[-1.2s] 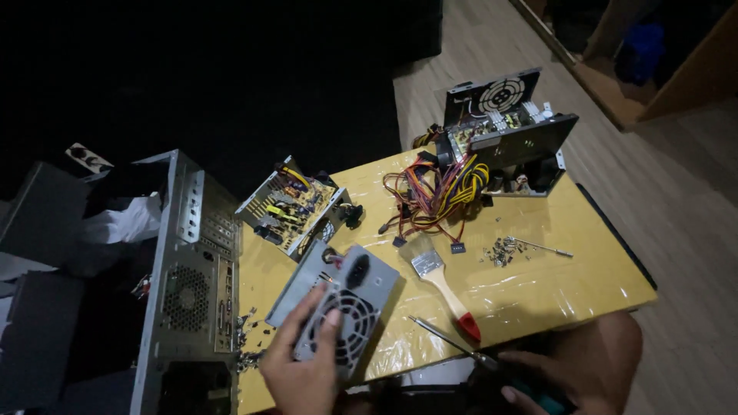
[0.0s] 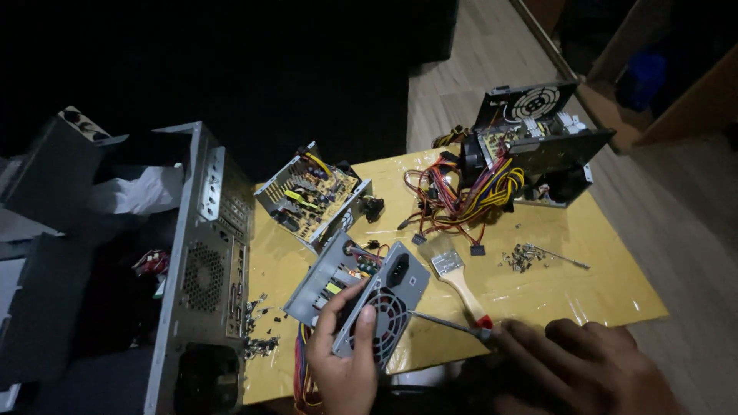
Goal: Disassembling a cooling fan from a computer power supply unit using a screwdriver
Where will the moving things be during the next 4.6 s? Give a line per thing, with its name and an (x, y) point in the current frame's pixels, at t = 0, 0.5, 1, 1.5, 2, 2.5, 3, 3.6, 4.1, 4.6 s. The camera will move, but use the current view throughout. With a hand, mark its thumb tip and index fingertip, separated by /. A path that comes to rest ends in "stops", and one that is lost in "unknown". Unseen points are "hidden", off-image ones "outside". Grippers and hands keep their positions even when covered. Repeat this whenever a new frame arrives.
screwdriver with black and green handle: (494, 338) (491, 344) (490, 335) (491, 337) (492, 336) (490, 332) (492, 323) (491, 323) (555, 286) (594, 253)
left hand: (369, 309)/(362, 287) (365, 309)/(360, 287) (369, 310)/(363, 288) (372, 311)/(367, 289) (373, 312)/(367, 290) (373, 310)/(367, 288) (378, 306)/(372, 287) (379, 306)/(372, 287) (379, 310)/(371, 290) (341, 291)/(333, 274)
right hand: (502, 386)/(494, 354) (502, 379)/(490, 326) (515, 356)/(500, 321) (529, 357)/(499, 321) (528, 382)/(489, 311) (524, 368)/(490, 325) (509, 344)/(500, 321) (519, 336)/(498, 311) (571, 312)/(571, 283) (611, 271)/(603, 250)

